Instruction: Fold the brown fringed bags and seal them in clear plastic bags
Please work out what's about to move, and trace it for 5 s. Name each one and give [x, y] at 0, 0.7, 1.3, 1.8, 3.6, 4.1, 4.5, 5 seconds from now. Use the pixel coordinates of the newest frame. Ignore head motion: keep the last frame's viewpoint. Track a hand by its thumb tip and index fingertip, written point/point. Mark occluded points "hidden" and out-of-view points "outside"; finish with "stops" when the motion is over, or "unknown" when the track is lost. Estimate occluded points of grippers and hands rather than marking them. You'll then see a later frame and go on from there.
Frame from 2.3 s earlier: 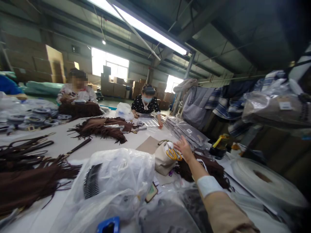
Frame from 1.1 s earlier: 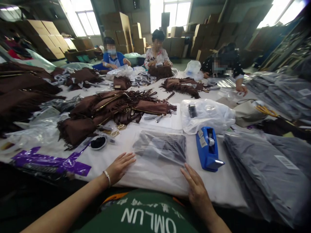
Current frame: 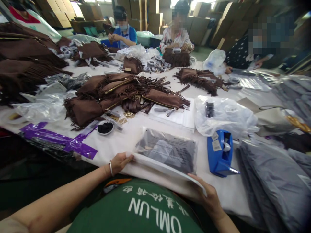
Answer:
clear plastic bag with gray wrapped item: [165, 154] [165, 160] [164, 157] [165, 157] hidden [153, 155] [151, 153] [153, 151]
strip of clear tape: hidden hidden [234, 166] [233, 160] hidden [159, 154] [160, 156] [161, 157]
left hand: [134, 157]/[136, 160] [159, 152]/[159, 150] stops
right hand: [194, 185]/[188, 176] [188, 167]/[186, 174] [242, 168]/[233, 165] [242, 166]/[243, 159] unknown

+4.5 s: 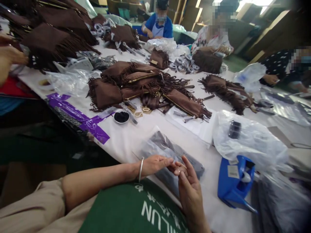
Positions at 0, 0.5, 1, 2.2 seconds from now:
clear plastic bag with gray wrapped item: [170, 162] [171, 159] [170, 159] [166, 168]
left hand: [175, 160]/[180, 173] [177, 164]/[177, 169] [175, 167]/[170, 169] [152, 145]/[149, 145]
right hand: [183, 172]/[185, 158] [183, 171]/[184, 159] [178, 172]/[180, 158] [162, 146]/[166, 143]

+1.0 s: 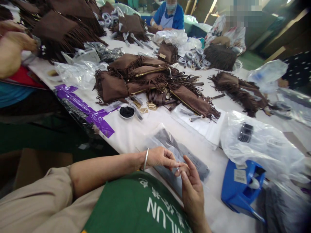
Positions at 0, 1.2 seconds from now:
clear plastic bag with gray wrapped item: [176, 159] [170, 167]
left hand: [182, 168]/[175, 168] [156, 142]/[153, 142]
right hand: [183, 172]/[185, 158] [166, 144]/[171, 141]

